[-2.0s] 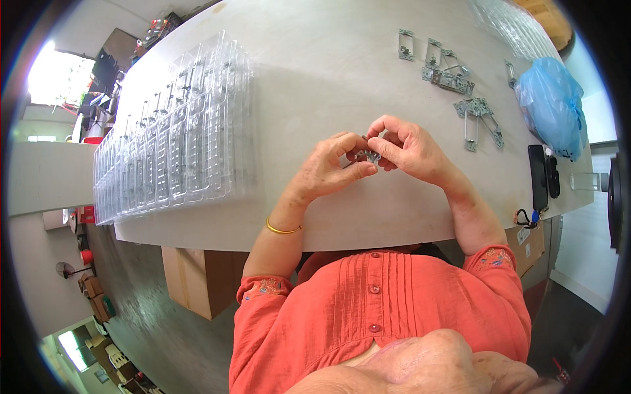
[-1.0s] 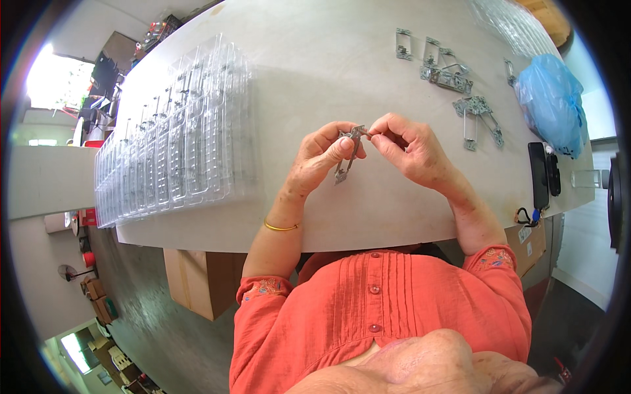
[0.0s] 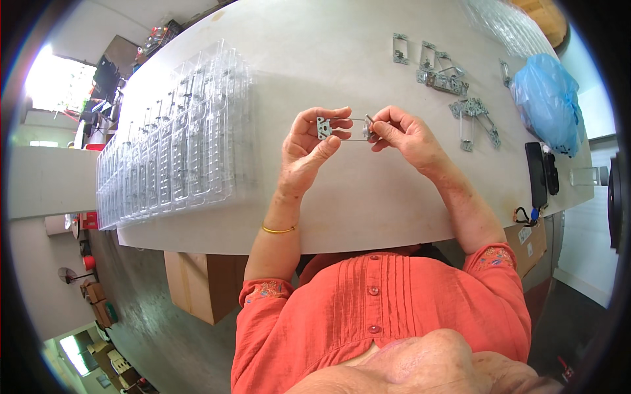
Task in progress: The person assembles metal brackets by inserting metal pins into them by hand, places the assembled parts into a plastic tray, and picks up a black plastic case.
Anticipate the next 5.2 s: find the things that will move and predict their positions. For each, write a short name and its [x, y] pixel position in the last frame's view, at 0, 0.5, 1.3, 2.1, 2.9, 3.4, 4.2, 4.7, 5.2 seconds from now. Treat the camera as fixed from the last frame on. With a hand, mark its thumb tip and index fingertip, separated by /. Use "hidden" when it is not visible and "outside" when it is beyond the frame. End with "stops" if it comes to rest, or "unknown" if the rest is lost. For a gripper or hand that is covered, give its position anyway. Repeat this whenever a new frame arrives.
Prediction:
metal bracket with two rods: [346, 129] [354, 143] [345, 137] [348, 125] [359, 144] [348, 128] stops
left hand: [338, 137]/[333, 110] [339, 134]/[350, 140] [350, 141]/[349, 146] [340, 133]/[348, 140] [355, 149]/[354, 154] [343, 135]/[351, 138] [347, 136]/[342, 136] [342, 138]/[337, 139] [340, 149]/[339, 153]
right hand: [374, 123]/[372, 130] [378, 134]/[381, 131] [379, 124]/[378, 120] [379, 121]/[377, 126] [382, 118]/[374, 128] [382, 117]/[380, 122] [377, 125]/[382, 134] [378, 119]/[383, 126] [381, 114]/[385, 122]

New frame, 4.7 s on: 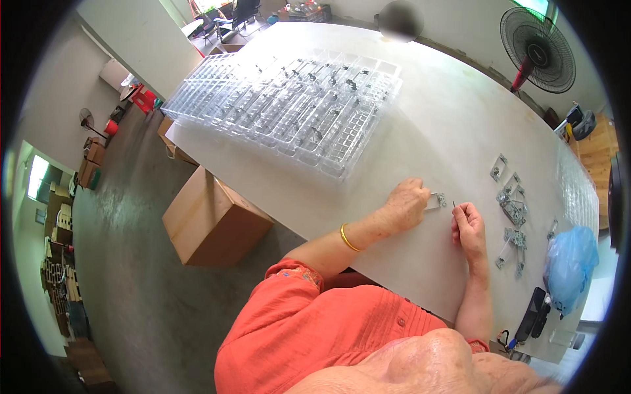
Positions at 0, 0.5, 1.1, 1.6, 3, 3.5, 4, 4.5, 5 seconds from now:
metal bracket with two rods: [432, 201] [439, 201] [347, 112] [350, 116] hidden hidden hidden hidden hidden
metal bracket with two rods: [499, 167] [499, 167] [499, 167] [499, 167] [499, 167] [499, 167] [489, 165] [456, 178] [445, 197]
small bunch of metal brackets: [512, 207] [512, 207] [512, 207] [512, 207] [512, 210] [518, 224] stops
left hand: [423, 202]/[419, 201] [422, 209]/[420, 210] [341, 125]/[337, 122] [345, 128]/[341, 126] [496, 193]/[498, 192] [506, 196]/[508, 191] [484, 171]/[478, 165] [447, 173]/[449, 176] [427, 197]/[434, 200]

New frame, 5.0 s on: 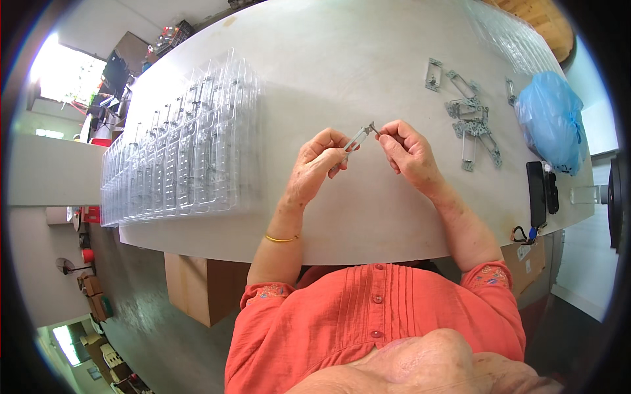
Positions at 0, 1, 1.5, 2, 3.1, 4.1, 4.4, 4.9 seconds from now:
metal bracket with two rods: [358, 140] [362, 156] [350, 141] [355, 143] [358, 136] [362, 150] [352, 142] [350, 157]
left hand: [339, 151]/[349, 149] [359, 163]/[357, 165] [339, 136]/[346, 148] [345, 144]/[350, 150] [345, 137]/[350, 149] [355, 141]/[361, 140] [353, 148]/[357, 128] [352, 154]/[360, 142]

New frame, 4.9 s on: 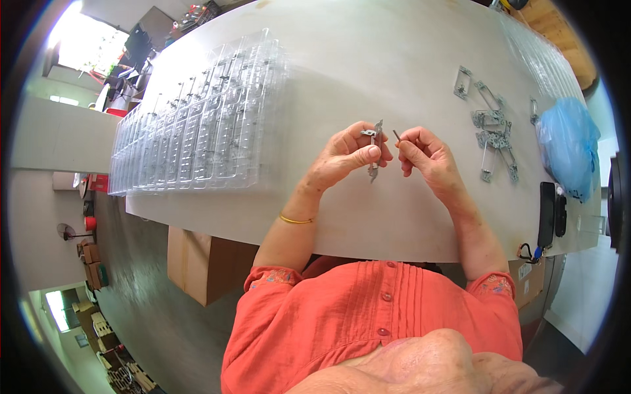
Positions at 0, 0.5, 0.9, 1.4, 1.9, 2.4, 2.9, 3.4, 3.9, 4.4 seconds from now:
thin metal pin: [397, 135] [394, 139] [390, 142] [400, 133] [393, 136] [404, 140] [416, 122] [396, 147] [391, 148] [392, 165]
metal bracket with two rods: [375, 151] [371, 145] [378, 150] [369, 146] [375, 141] [394, 161] [382, 147] [384, 146] [379, 140] [368, 140]
left hand: [378, 148]/[386, 138] [379, 148]/[382, 144] [385, 161]/[381, 149] [373, 141]/[383, 142] [378, 149]/[383, 146] [393, 172]/[390, 162] [384, 156]/[389, 158] [383, 155]/[387, 150] [374, 150]/[381, 148] [357, 145]/[372, 148]
right hand: [405, 141]/[400, 146] [402, 148]/[401, 150] [396, 150]/[391, 148] [407, 137]/[402, 142] [401, 140]/[396, 143] [407, 142]/[405, 148] [420, 128]/[415, 138] [399, 145]/[396, 154] [394, 150]/[395, 163] [401, 169]/[402, 175]

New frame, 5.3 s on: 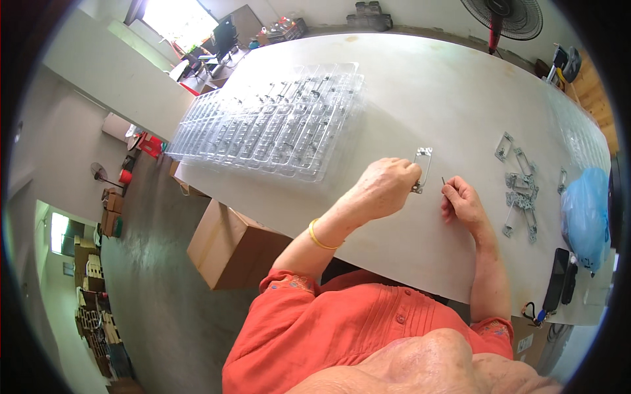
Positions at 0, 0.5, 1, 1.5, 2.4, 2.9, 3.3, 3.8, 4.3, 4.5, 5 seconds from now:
thin metal pin: [444, 181] [439, 180] [439, 179] [443, 179] [451, 178] [453, 180] [428, 183] [526, 200] [534, 241] [544, 248] [551, 253]
metal bracket with two rods: [421, 170] [339, 76] [340, 82] hidden hidden hidden hidden hidden hidden hidden hidden
left hand: [403, 180]/[408, 181] [332, 82]/[335, 81] [332, 87]/[335, 85] [384, 102]/[386, 96] [480, 328]/[504, 343] [488, 328]/[504, 347] [444, 263]/[459, 262] [430, 238]/[433, 237] [432, 246]/[433, 245] stops
right hand: [445, 186]/[443, 192] [442, 184]/[440, 192] [443, 185]/[440, 192] [445, 184]/[444, 190] [450, 182]/[450, 188] [451, 184]/[450, 191] [436, 188]/[434, 191] [528, 204]/[533, 202] [536, 246]/[539, 247] [544, 250]/[547, 251] [567, 274]/[570, 275]

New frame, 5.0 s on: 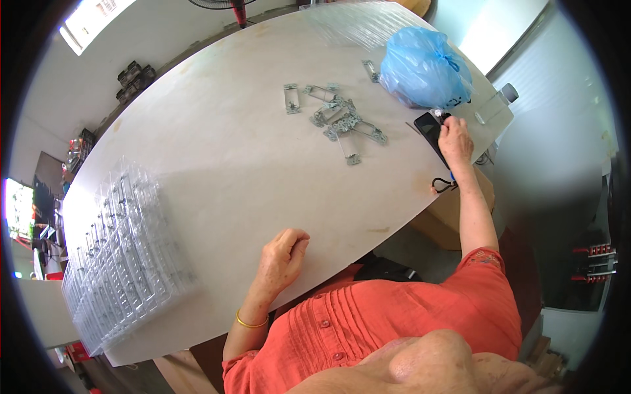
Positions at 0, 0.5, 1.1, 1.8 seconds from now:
black plastic case: [455, 127] [459, 129] [318, 280] [275, 363]
left hand: [304, 240]/[304, 238] [306, 235]/[306, 232] [324, 285]/[314, 256] [291, 392]/[238, 347]
right hand: [443, 126]/[447, 123] [463, 136]/[465, 131] [349, 263]/[340, 259] [342, 368]/[283, 332]

